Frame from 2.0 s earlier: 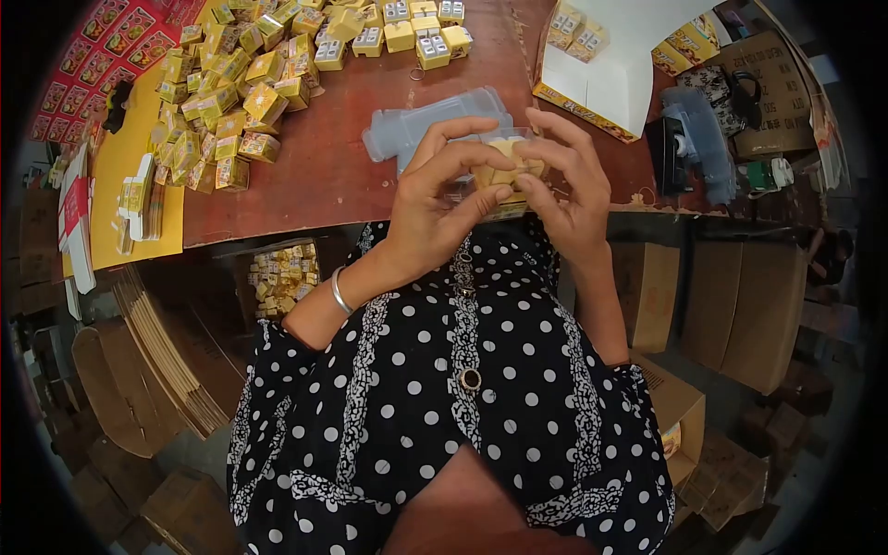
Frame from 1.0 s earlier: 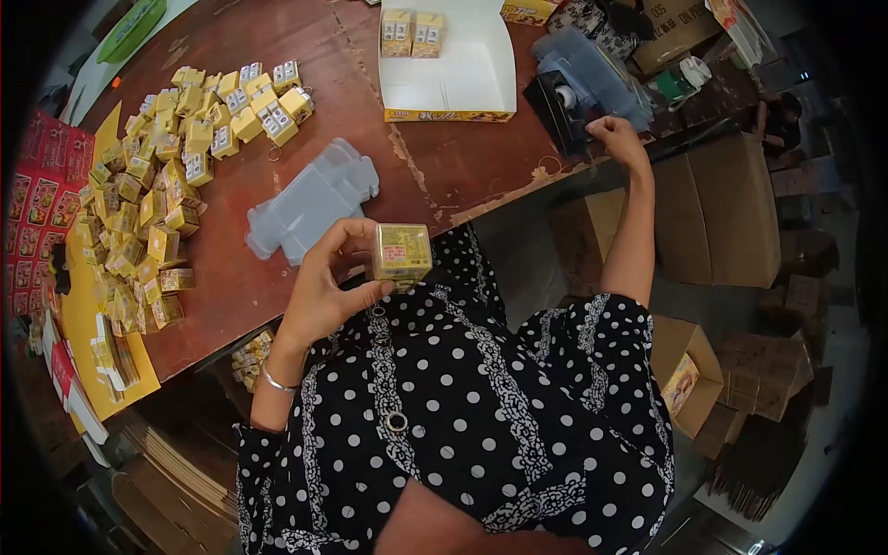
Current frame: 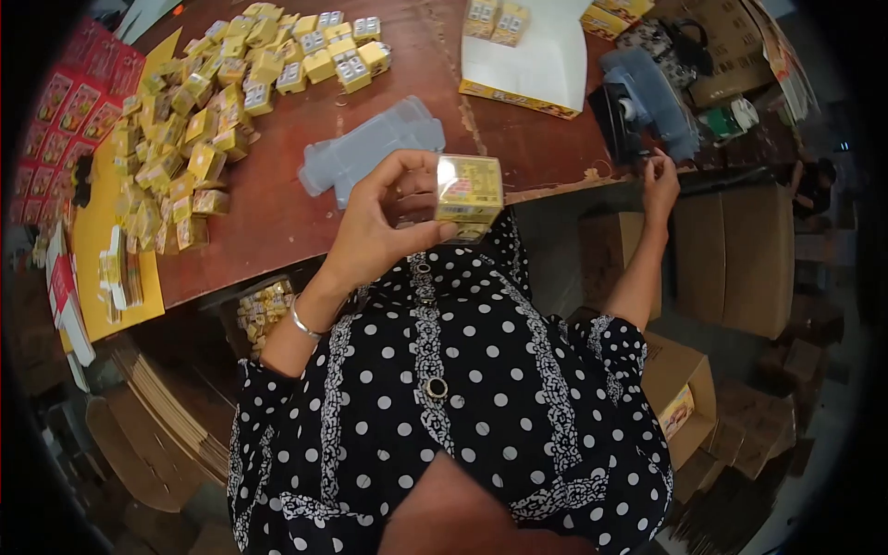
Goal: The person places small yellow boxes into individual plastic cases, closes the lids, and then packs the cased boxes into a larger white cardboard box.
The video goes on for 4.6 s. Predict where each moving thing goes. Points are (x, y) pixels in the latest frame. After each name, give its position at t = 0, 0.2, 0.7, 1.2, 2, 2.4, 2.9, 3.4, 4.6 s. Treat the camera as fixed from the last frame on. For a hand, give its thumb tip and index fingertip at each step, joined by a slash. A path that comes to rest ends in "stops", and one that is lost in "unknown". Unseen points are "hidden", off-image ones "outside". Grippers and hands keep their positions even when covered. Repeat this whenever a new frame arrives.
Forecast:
yellow box in clear plastic case: (468, 194) (450, 174) (432, 170) (423, 186) (451, 182) (468, 183) (541, 30) (533, 30) (533, 30)
left hand: (454, 230)/(441, 167) (446, 215)/(424, 157) (421, 203)/(400, 152) (434, 215)/(406, 167) (424, 215)/(441, 202) (439, 213)/(475, 208) (464, 62)/(449, 18) (469, 50)/(450, 10) (367, 192)/(344, 135)
right hand: (651, 158)/(655, 155) (657, 146)/(660, 142) (470, 187)/(488, 118) (450, 184)/(449, 131) (502, 114)/(459, 145) (490, 157)/(465, 125) (550, 40)/(566, 26) (559, 43)/(574, 27) (394, 187)/(373, 152)

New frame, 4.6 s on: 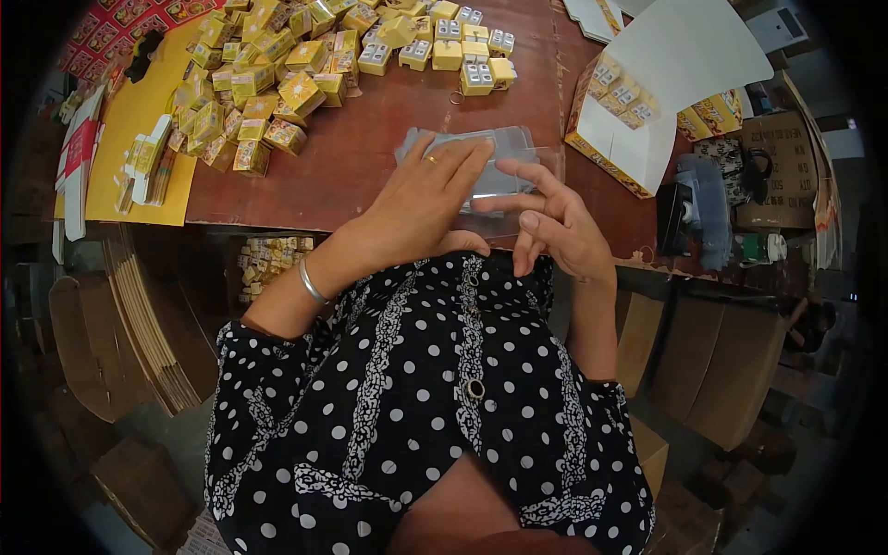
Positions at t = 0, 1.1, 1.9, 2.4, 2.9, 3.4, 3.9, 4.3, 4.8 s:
clear plastic case: (479, 194) (350, 215) (400, 215) (457, 221) (453, 224) (475, 212) (487, 210) (501, 220) (493, 231)
small yellow printed box: (301, 94) (266, 97) (451, 131) (573, 201) (562, 203) (552, 183) (506, 208) (506, 218) (498, 239)
left hand: (480, 205)/(493, 147) (333, 222)/(345, 178) (359, 197)/(396, 163) (422, 204)/(454, 179) (434, 207)/(455, 183) (488, 236)/(486, 183) (490, 232)/(487, 173) (491, 227)/(497, 184) (490, 241)/(487, 196)
right hand: (523, 216)/(500, 171) (309, 102)/(279, 71) (482, 159)/(477, 91) (564, 219)/(594, 183) (564, 206)/(575, 188) (561, 202)/(585, 167) (530, 214)/(525, 179) (514, 223)/(520, 182) (505, 225)/(517, 215)

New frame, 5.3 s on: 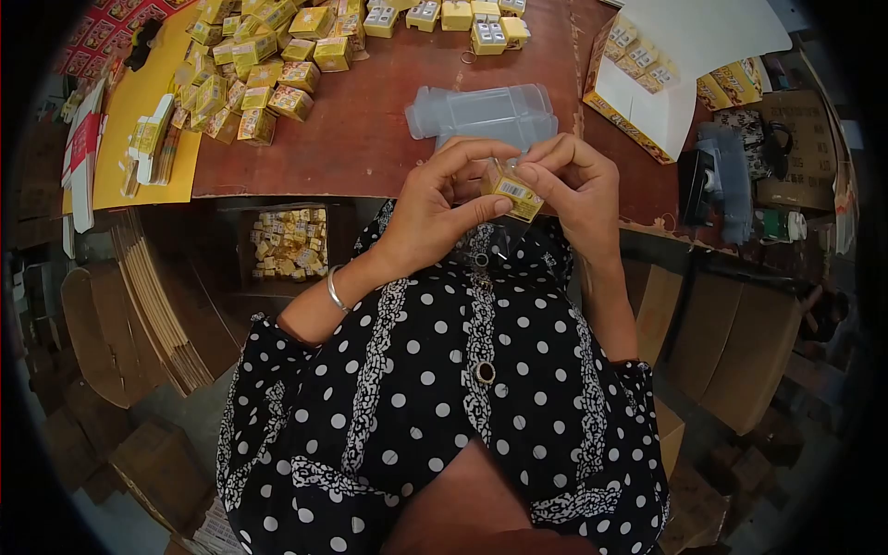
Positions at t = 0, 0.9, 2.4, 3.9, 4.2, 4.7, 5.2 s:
clear plastic case: (511, 190) (477, 163) (395, 121) (475, 148) (477, 141) (477, 245) (475, 252)
small yellow printed box: (515, 194) (478, 165) (394, 133) (474, 163) (477, 192) (472, 268) (472, 270)
yellow cube keychain toy: hidden (503, 23) (489, 65) (493, 94) (472, 145) (475, 240) (475, 248)
left hand: (506, 203)/(511, 155) (469, 169)/(457, 117) (405, 146)/(376, 98) (471, 182)/(463, 111) (473, 192)/(449, 100) (471, 238)/(475, 209) (473, 242)/(472, 229)
right hand: (524, 169)/(536, 175) (511, 176)/(504, 131) (509, 54)/(491, 42) (515, 106)/(535, 63) (503, 154)/(524, 80) (493, 242)/(498, 218) (492, 243)/(501, 230)

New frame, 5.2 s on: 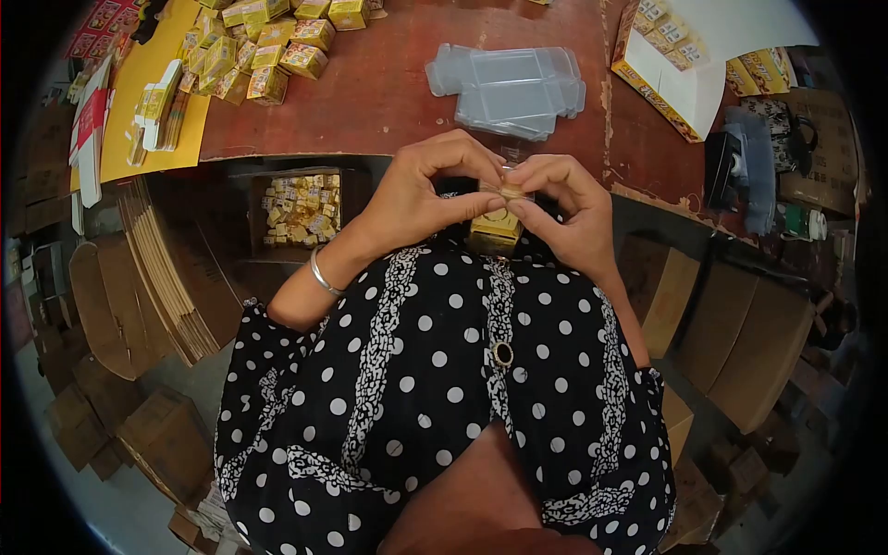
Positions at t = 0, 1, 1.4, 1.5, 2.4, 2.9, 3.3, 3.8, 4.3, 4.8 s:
clear plastic case: (498, 214) (498, 214) (505, 211) (512, 198) (550, 178) (563, 180) (600, 147) (592, 128) (591, 150) (590, 147)
small yellow printed box: (494, 233) (493, 239) (499, 235) (505, 225) (543, 206) (555, 211) (588, 176) (587, 178) (586, 179) (611, 168)
yellow cube keychain toy: (499, 207) (498, 208) (507, 206) (513, 194) (551, 168) (563, 171) (599, 142) (591, 126) (594, 138) (576, 136)
left hand: (497, 202)/(496, 187) (494, 185)/(503, 174) (493, 219)/(513, 183) (495, 206)/(513, 173) (532, 179)/(546, 151) (543, 173)/(558, 143) (577, 165)/(599, 144) (565, 153)/(599, 145) (578, 167)/(592, 139) (580, 157)/(577, 76)
right hand: (517, 205)/(527, 191) (522, 191)/(530, 190) (535, 202)/(541, 189) (589, 188)/(596, 169) (743, 202)/(736, 205) (732, 216)/(728, 215) (730, 203)/(742, 181) (618, 156)/(638, 111) (611, 150)/(651, 124) (600, 184)/(625, 114)

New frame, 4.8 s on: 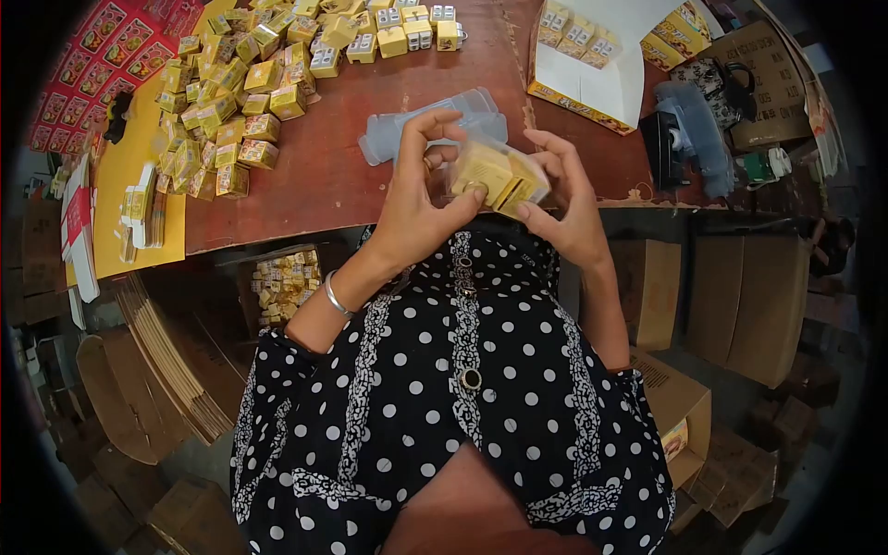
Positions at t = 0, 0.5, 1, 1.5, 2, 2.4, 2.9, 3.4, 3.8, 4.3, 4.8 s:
clear plastic case: (498, 178) (504, 206) (507, 205) (516, 208) (517, 168) (513, 167) (514, 180) (520, 183) (547, 191) (653, 82) (632, 52)
small yellow printed box: (522, 190) (502, 200) (504, 199) (513, 202) (526, 165) (521, 165) (519, 172) (526, 189) (555, 216) (643, 89) (625, 60)
yellow cube keychain toy: (483, 172) (494, 231) (498, 230) (505, 235) (491, 172) (487, 171) (497, 167) (507, 163) (541, 171) (658, 78) (634, 50)
left hand: (488, 190)/(467, 120) (495, 229)/(494, 175) (500, 230)/(496, 177) (510, 235)/(506, 179) (500, 197)/(495, 145) (497, 193)/(495, 144) (514, 214)/(493, 162) (504, 205)/(508, 169) (524, 228)/(546, 225) (502, 121)/(513, 71) (565, 84)/(575, 53)
right hand: (517, 207)/(529, 136) (694, 156)/(691, 157) (688, 168)/(684, 172) (684, 186)/(680, 187) (630, 182)/(651, 136) (543, 189)/(557, 133) (537, 184)/(556, 163) (608, 153)/(545, 118) (569, 150)/(525, 140) (657, 96)/(669, 77) (642, 66)/(651, 44)

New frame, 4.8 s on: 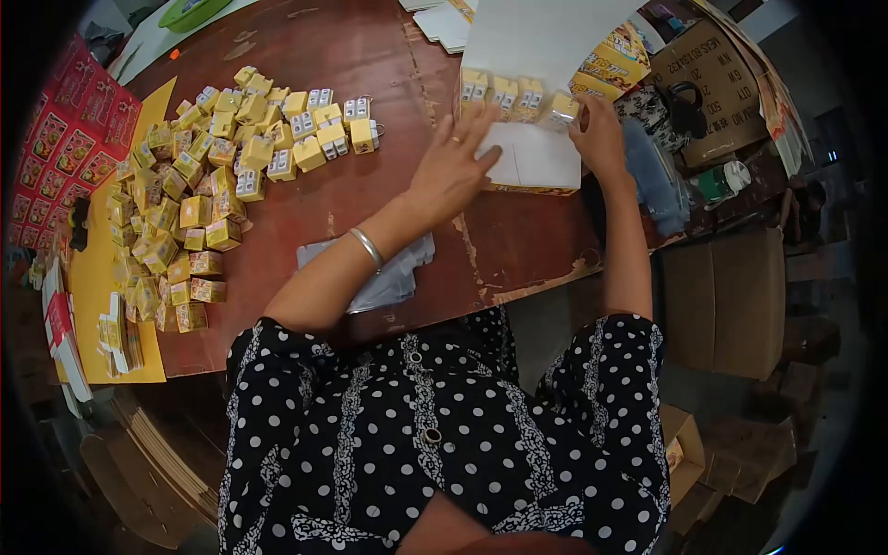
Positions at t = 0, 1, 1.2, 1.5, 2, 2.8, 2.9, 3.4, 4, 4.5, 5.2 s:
white cardboard display box: (523, 126) (507, 141) stops
clear plastic case: (561, 112) (555, 118) (546, 118) (541, 118) stops
small yellow printed box: (555, 122) (550, 129) (541, 129) (539, 131) stops
yellow cube keychain toy: (565, 105) (558, 113) (549, 112) (546, 114) stops
clear plastic case: hidden hidden hidden hidden (365, 264) (328, 316) (333, 316) (285, 336) (270, 346) (255, 353) (251, 348)
small yellow printed box: hidden hidden hidden hidden (220, 236) (220, 236) (220, 236) (220, 236) (220, 235) (247, 238) (283, 215)
left hand: (488, 175)/(494, 137) (486, 212)/(495, 204) (485, 213)/(492, 205) (487, 215)/(493, 205) (351, 270)/(337, 228) (342, 316)/(319, 276) (345, 326)/(318, 282) (265, 338)/(273, 307) (240, 344)/(259, 319) (234, 354)/(250, 329) (212, 346)/(252, 324)
right hand: (575, 125)/(582, 96) (567, 130)/(568, 101) (551, 131)/(556, 98) (540, 128)/(548, 94) (512, 194)/(516, 174) (371, 322)/(343, 282) (367, 325)/(339, 285) (270, 165)/(269, 147) (216, 244)/(204, 224) (240, 245)/(232, 221) (267, 204)/(275, 208)

